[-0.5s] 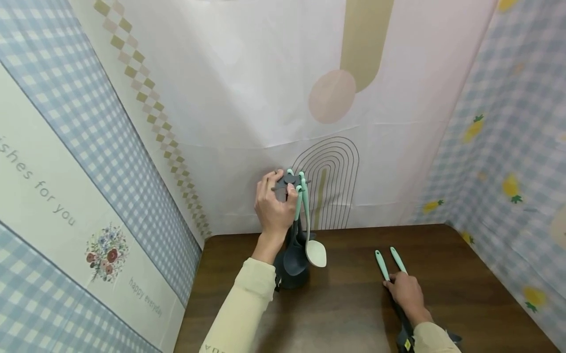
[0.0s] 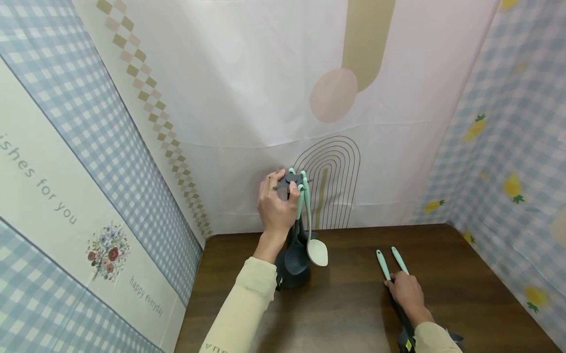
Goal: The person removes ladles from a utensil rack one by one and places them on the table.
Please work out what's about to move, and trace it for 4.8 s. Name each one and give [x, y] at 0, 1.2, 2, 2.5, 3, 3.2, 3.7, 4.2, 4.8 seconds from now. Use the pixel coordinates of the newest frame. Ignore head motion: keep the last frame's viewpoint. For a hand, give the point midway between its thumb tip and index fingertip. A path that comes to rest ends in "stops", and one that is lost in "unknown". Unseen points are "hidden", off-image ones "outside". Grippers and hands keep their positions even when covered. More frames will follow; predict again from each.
right hand: [389, 279] [383, 265] [361, 248] [340, 236] [320, 225] [315, 221] [305, 216] [296, 221] [297, 223]

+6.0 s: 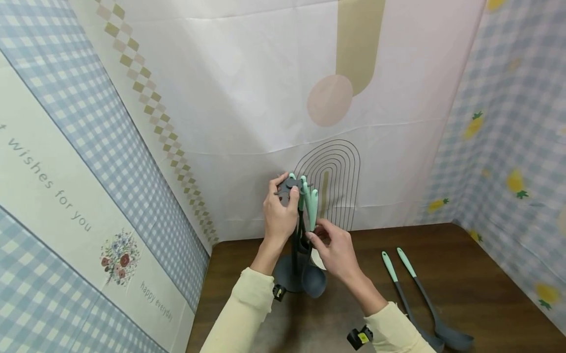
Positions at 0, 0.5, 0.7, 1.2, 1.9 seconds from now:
dark ladle with mint handle: [312, 244] [319, 245] [321, 245] [328, 248] [341, 251]
right hand: [310, 230] [316, 231] [319, 232] [327, 235] [338, 237]

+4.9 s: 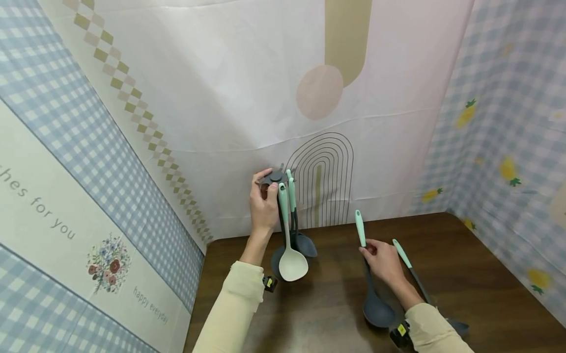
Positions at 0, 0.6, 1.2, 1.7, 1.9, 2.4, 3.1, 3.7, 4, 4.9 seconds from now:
dark ladle with mint handle: [367, 269] [364, 275] [370, 282] [375, 288] [372, 288] [373, 292] [382, 293] stops
right hand: [363, 244] [362, 255] [365, 265] [368, 273] [367, 275] [368, 276] [362, 261] [353, 249] unknown

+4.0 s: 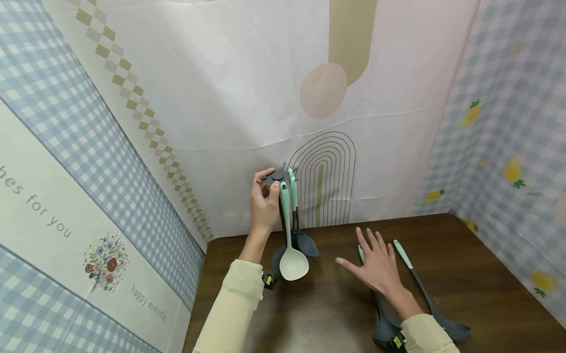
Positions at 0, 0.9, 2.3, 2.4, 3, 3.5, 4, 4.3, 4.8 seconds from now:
white ladle with mint handle: [287, 231] [287, 231] [291, 238] [293, 238] [300, 239] [314, 233] [329, 224] [336, 229] [340, 241]

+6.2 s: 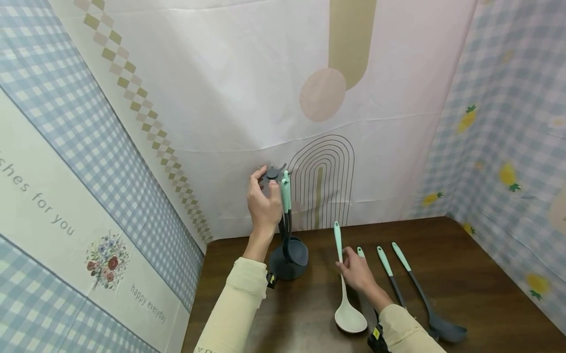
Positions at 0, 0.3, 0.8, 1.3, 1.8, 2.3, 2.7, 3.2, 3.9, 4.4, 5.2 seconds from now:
white ladle with mint handle: [343, 277] [343, 280] [345, 284] [348, 288] [349, 290] [349, 290] [354, 325] stops
right hand: [340, 258] [341, 262] [342, 265] [345, 269] [345, 272] [346, 271] [344, 261] [339, 248] [329, 239] [312, 228] [284, 196]

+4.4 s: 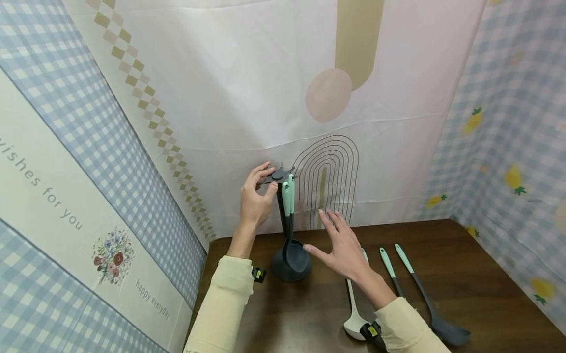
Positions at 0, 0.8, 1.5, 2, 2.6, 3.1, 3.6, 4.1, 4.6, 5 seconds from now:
dark round ladle with mint handle: [287, 227] [287, 227] [288, 229] [289, 231] [287, 233] [289, 237] [289, 247] [294, 249] [310, 254] [319, 262]
right hand: [315, 228] [288, 195] [287, 191] [289, 193] [289, 198] [288, 204] [290, 210] [298, 209] [315, 209] [324, 215]

